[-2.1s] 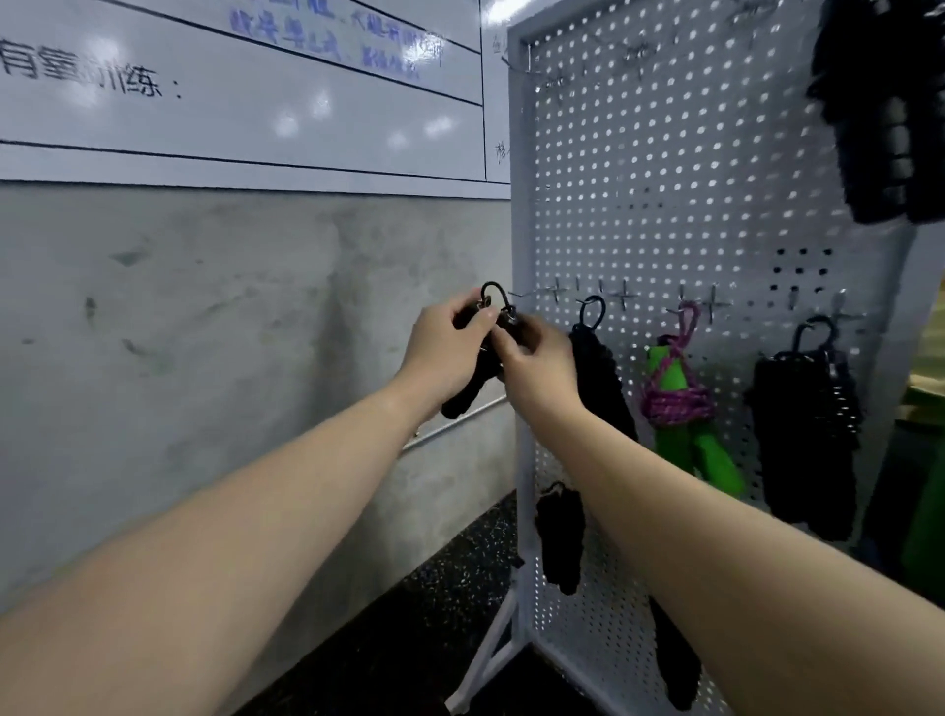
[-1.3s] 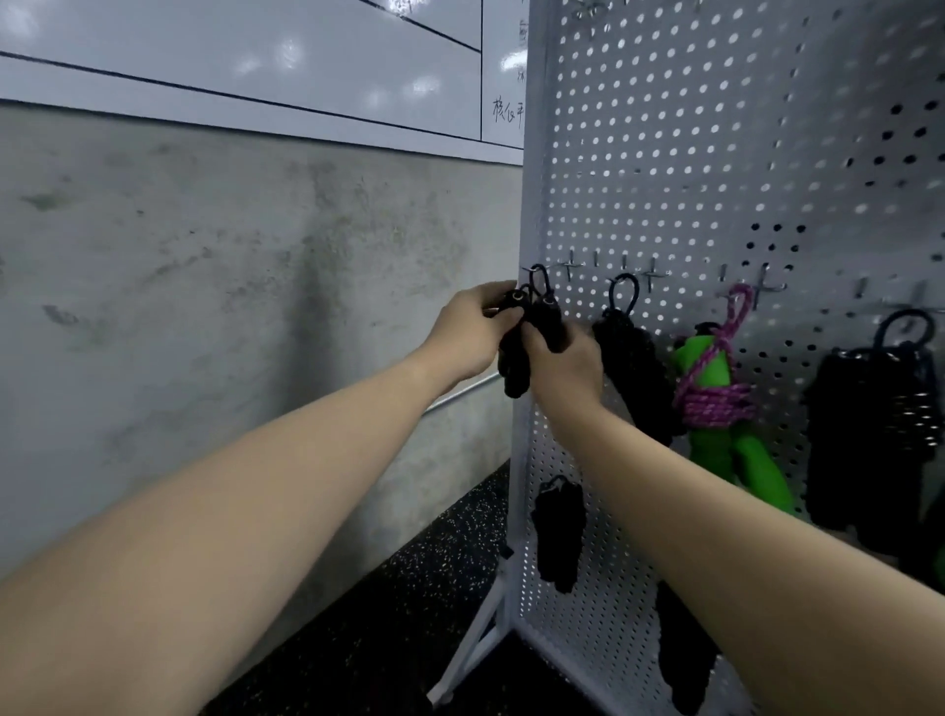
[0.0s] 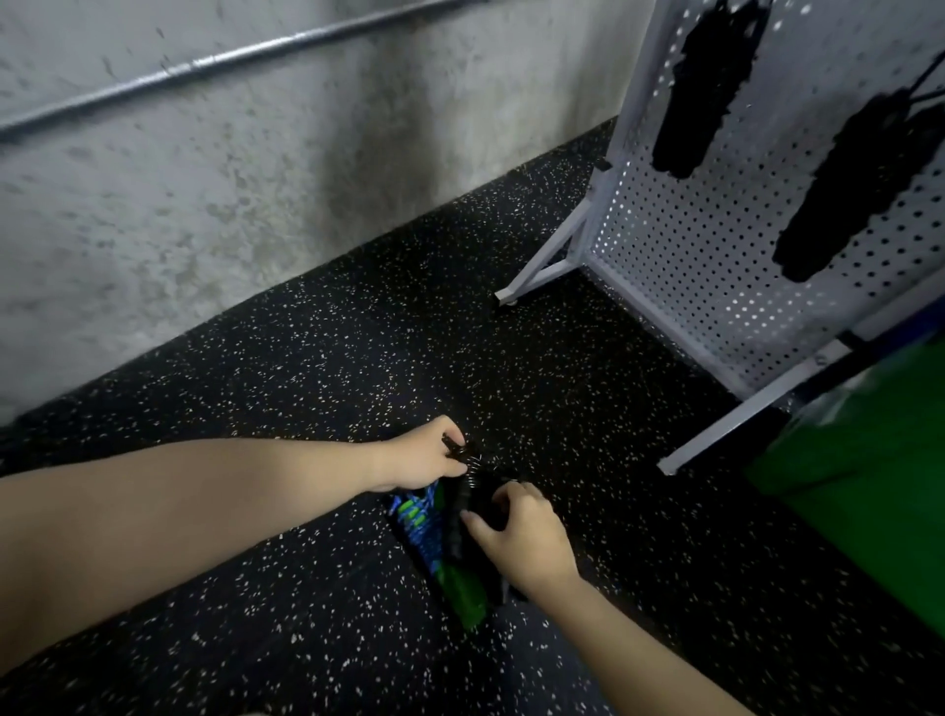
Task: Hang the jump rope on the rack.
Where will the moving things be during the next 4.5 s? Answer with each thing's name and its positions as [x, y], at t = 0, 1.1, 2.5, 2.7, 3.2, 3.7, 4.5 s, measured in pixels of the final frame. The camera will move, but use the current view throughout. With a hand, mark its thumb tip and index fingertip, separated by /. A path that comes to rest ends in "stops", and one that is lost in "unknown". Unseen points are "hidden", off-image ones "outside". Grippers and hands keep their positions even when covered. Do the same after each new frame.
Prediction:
black jump rope with ribbed handles: [461, 520] [481, 524] hidden hidden hidden hidden hidden
left hand: [462, 467]/[456, 444] [471, 471]/[499, 408] unknown
right hand: [462, 509]/[490, 499] [493, 416]/[481, 429] unknown

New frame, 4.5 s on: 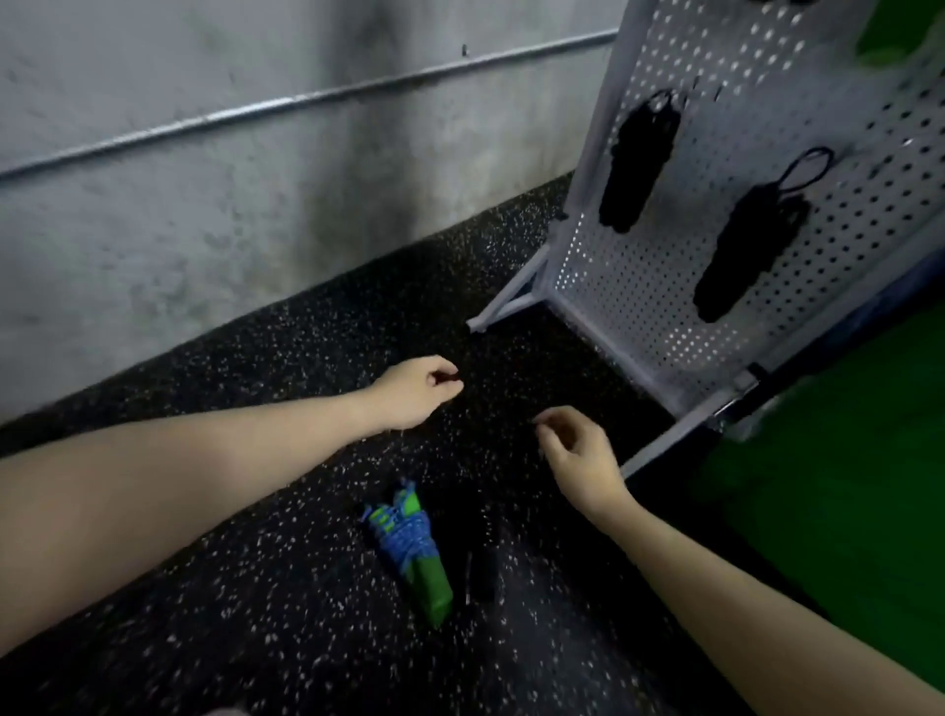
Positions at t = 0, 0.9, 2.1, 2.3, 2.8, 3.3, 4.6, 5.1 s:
black coiled jump rope: [470, 543] [476, 514] outside outside outside outside outside outside
left hand: [464, 382]/[459, 376] [458, 446]/[447, 464] outside unknown
right hand: [542, 429]/[533, 427] [464, 539]/[491, 513] outside unknown

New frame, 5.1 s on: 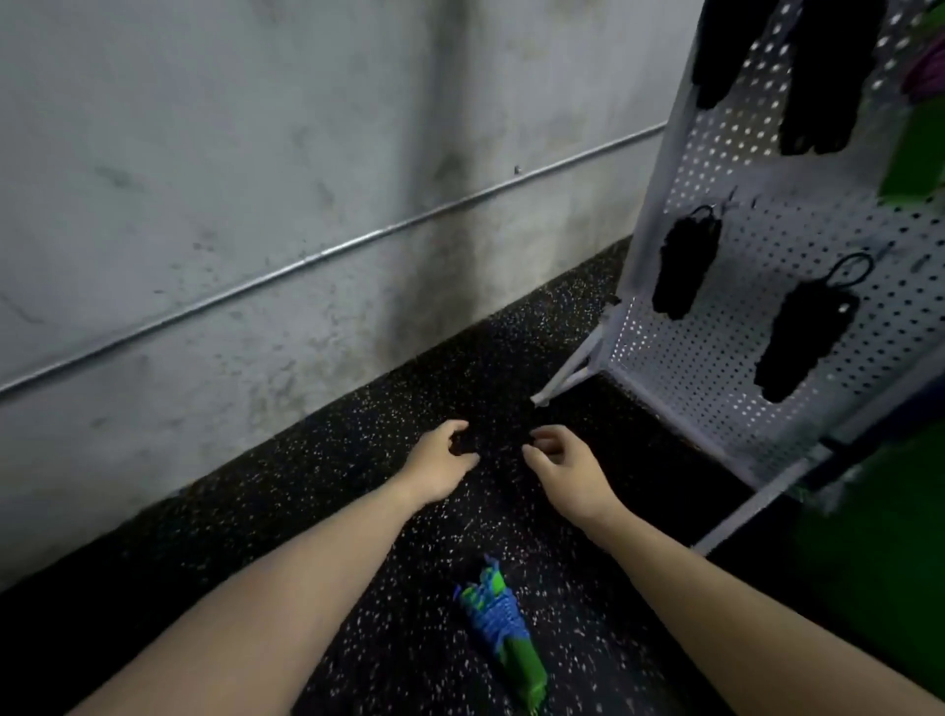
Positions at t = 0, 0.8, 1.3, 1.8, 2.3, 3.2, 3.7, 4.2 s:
blue jump rope with green handles: [501, 629] [518, 557] [591, 348] [660, 71] hidden outside outside outside
left hand: [477, 463]/[464, 433] [489, 523]/[496, 535] [555, 327]/[562, 317] [546, 68]/[600, 92] outside outside outside outside
right hand: [521, 453]/[528, 446] [504, 589]/[519, 548] [558, 406]/[580, 358] [585, 247]/[609, 160] [564, 206]/[524, 23] outside outside outside

